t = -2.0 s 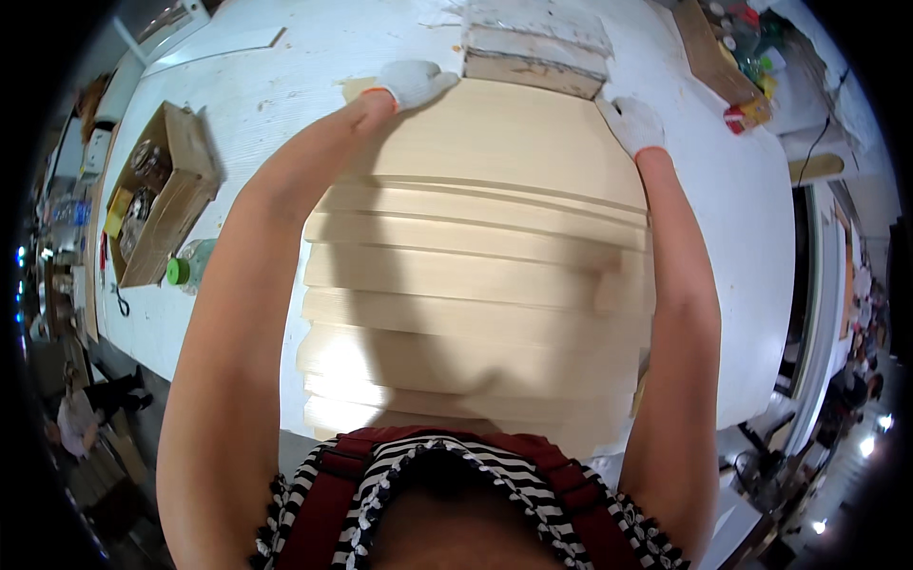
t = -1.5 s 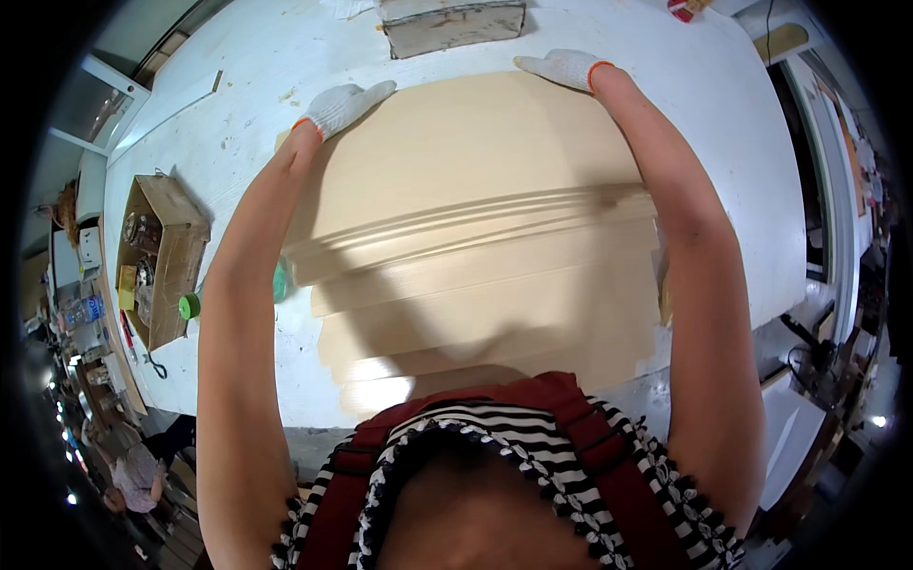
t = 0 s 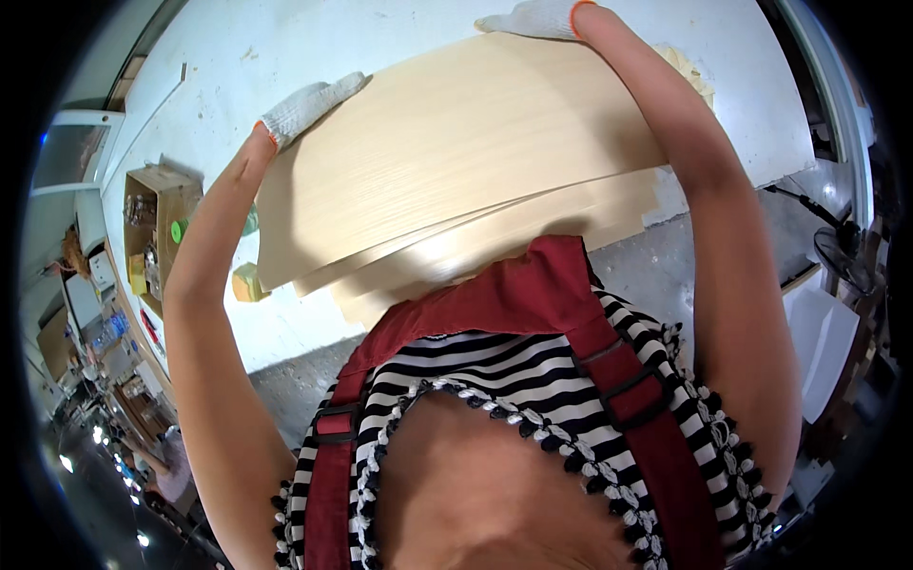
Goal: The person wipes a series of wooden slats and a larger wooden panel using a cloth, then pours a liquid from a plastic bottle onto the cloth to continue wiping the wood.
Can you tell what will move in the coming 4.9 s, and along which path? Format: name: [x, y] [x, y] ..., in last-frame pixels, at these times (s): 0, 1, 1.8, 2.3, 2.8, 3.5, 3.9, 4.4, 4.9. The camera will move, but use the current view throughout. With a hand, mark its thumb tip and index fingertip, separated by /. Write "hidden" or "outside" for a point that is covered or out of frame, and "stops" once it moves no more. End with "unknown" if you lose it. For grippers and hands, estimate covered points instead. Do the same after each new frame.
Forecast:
stack of light wooden veneer panels: [456, 168] [452, 255] [423, 263] [412, 253] [405, 271] [506, 239] [517, 252] [495, 248] [509, 253]
left hand: [364, 80]/[359, 98] [396, 171]/[388, 170] [348, 345]/[358, 316] [350, 326]/[342, 305] [343, 340]/[350, 317] [301, 293]/[322, 280] unknown
right hand: [484, 37]/[512, 50] [482, 129]/[517, 143] [396, 143]/[427, 168] [366, 159]/[396, 178] [380, 178]/[392, 182] [666, 178]/[639, 169] [665, 182]/[630, 170] [677, 177]/[641, 169] [673, 184]/[632, 174]

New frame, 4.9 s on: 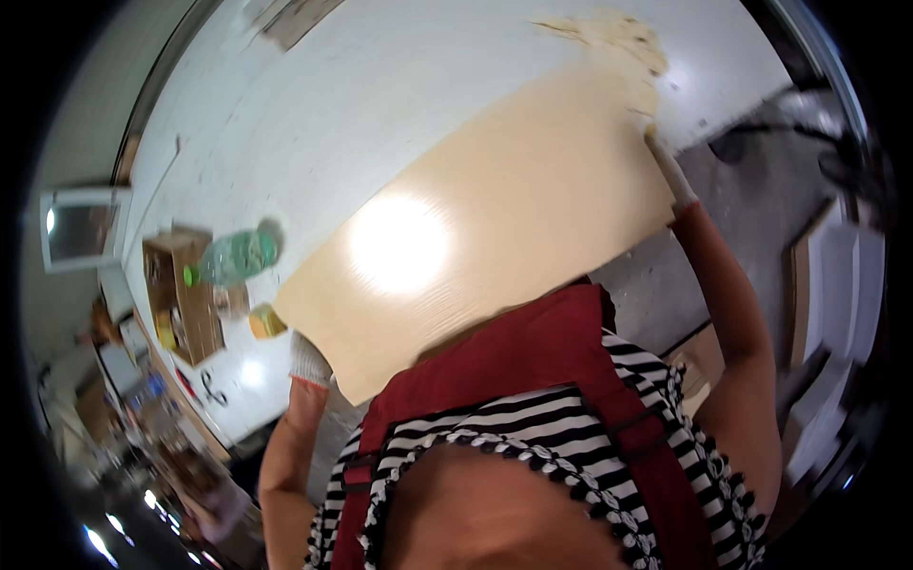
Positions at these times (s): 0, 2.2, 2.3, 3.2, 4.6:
stack of light wooden veneer panels: [485, 231] [486, 187] [487, 207] [457, 232] [452, 229]
right hand: [647, 128]/[605, 131] [650, 192]/[630, 184] [701, 162]/[676, 151] [652, 82]/[626, 91] [608, 36]/[596, 47]

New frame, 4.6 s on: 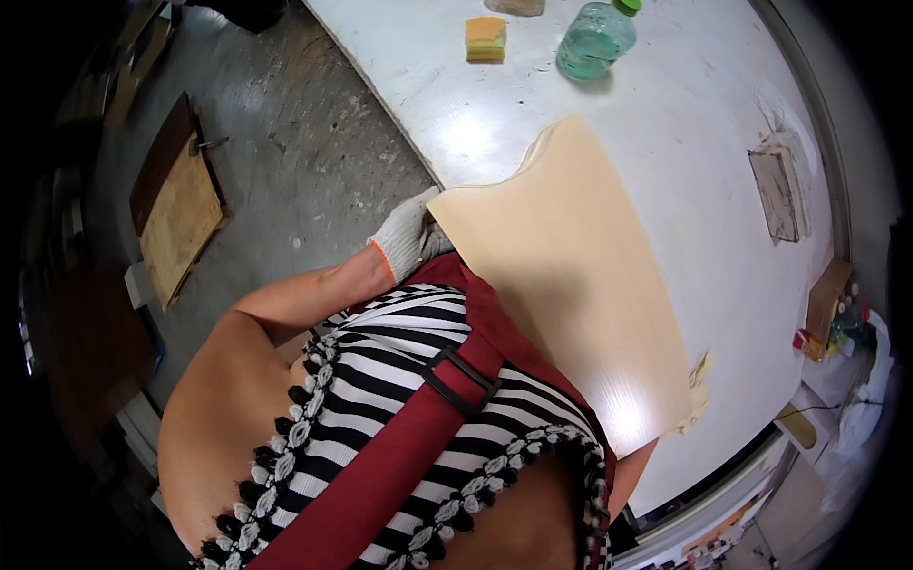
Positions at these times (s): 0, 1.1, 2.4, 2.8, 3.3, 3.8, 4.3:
stack of light wooden veneer panels: [571, 278] [632, 273] [638, 253] [665, 292] [663, 311] [668, 349] [655, 369]
left hand: [437, 187]/[466, 195] [524, 134]/[548, 169] [659, 137]/[668, 137] [639, 215]/[643, 229] [664, 230]/[661, 240] [681, 277]/[674, 284] [576, 334]/[649, 282]
right hand: [684, 401]/[675, 386] [680, 386]/[674, 374] [551, 363]/[549, 361] [553, 393]/[559, 384] [530, 381]/[542, 379] [539, 391]/[545, 378] [559, 408]/[584, 415]

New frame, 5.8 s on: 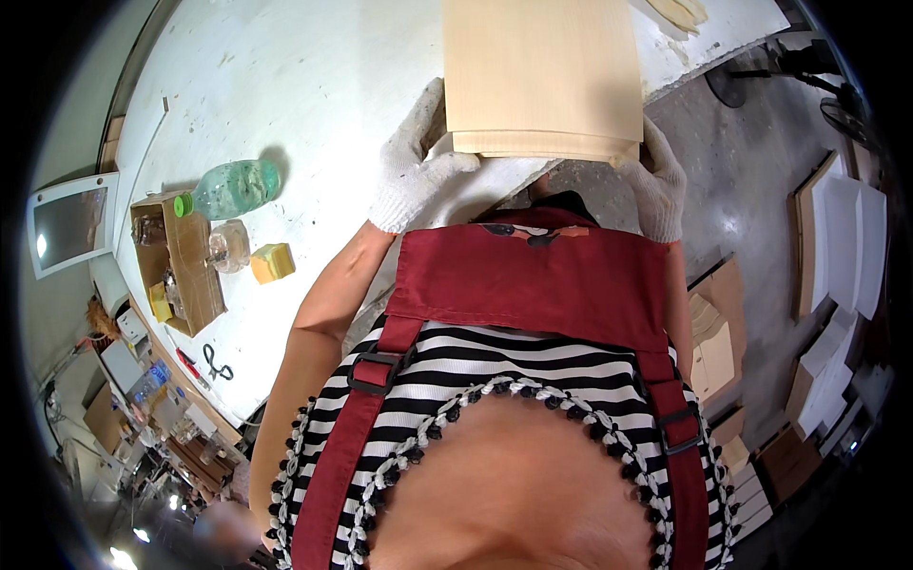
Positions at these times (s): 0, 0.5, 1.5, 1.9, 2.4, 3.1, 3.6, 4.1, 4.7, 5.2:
stack of light wooden veneer panels: [539, 43] [541, 45] [538, 46] [539, 43] [538, 42] [533, 37] [523, 26] [536, 25] [543, 35] outside
left hand: [481, 163]/[438, 88] [478, 144]/[435, 83] [495, 163]/[448, 88] [487, 149]/[450, 85] [480, 143]/[451, 85] [478, 143]/[441, 81] [445, 122]/[436, 95] [455, 100]/[448, 82] [468, 120]/[450, 104] [408, 38]/[408, 32]
right hand: [617, 155]/[633, 113] [616, 142]/[633, 111] [609, 156]/[627, 119] [612, 150]/[628, 117] [613, 148]/[628, 122] [608, 144]/[624, 107] [597, 149]/[613, 112] [610, 142]/[615, 120] [618, 146]/[626, 123] [615, 141]/[621, 81]

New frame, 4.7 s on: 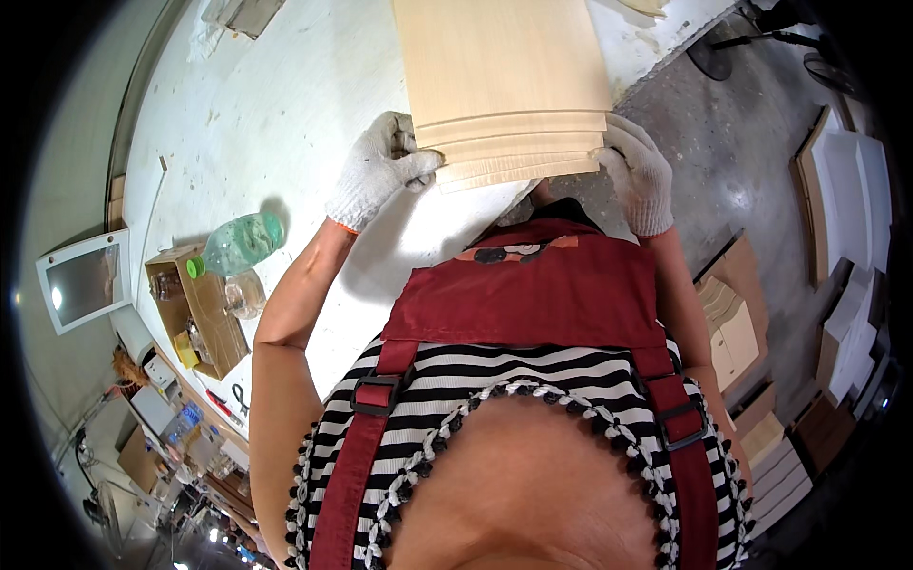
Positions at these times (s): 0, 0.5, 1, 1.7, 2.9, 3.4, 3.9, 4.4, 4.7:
stack of light wooden veneer panels: [499, 54] [481, 2] [482, 3] outside [486, 57] [500, 55] stops
left hand: [441, 155]/[423, 140] [367, 87]/[371, 75] [417, 10]/[391, 16] outside [374, 61]/[419, 50] [384, 65]/[421, 55] [464, 180]/[418, 121] [458, 173]/[417, 121] [430, 152]/[379, 104]
right hand: [595, 151]/[600, 126] [591, 147]/[589, 82] outside outside [627, 81]/[586, 52] [627, 96]/[589, 78] [589, 153]/[596, 108] [588, 148]/[595, 108] [593, 131]/[599, 90]

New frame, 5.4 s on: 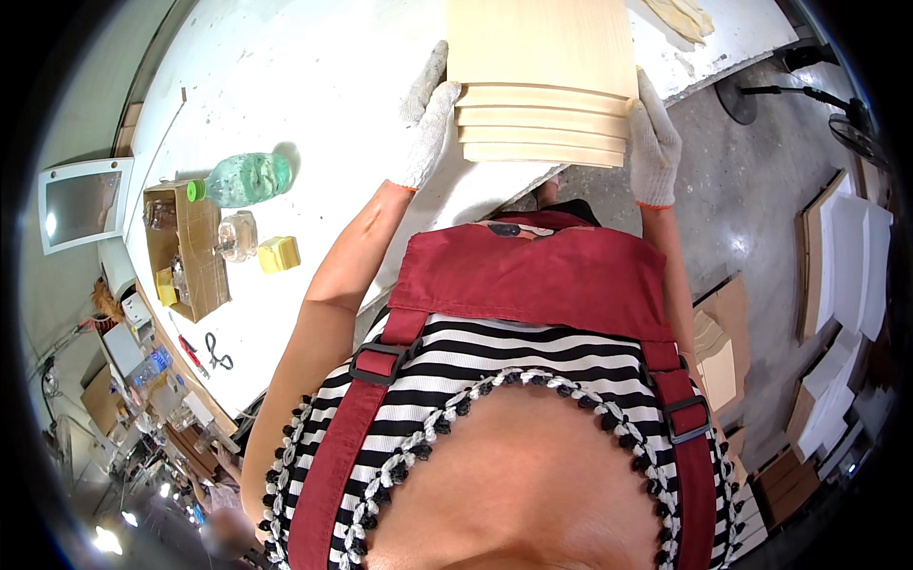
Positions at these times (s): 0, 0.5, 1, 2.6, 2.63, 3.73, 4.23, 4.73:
left hand: [459, 82]/[439, 48] [503, 172]/[466, 88] [503, 167]/[456, 90] [493, 143]/[459, 88] [492, 143]/[459, 87] [500, 167]/[467, 95] [496, 154]/[460, 93] [501, 171]/[473, 105]
right hand: [633, 104]/[639, 75] [603, 163]/[625, 113] [606, 165]/[622, 119] [603, 150]/[614, 117] [604, 149]/[616, 115] [596, 163]/[611, 122] [603, 154]/[613, 120] [595, 169]/[610, 121]

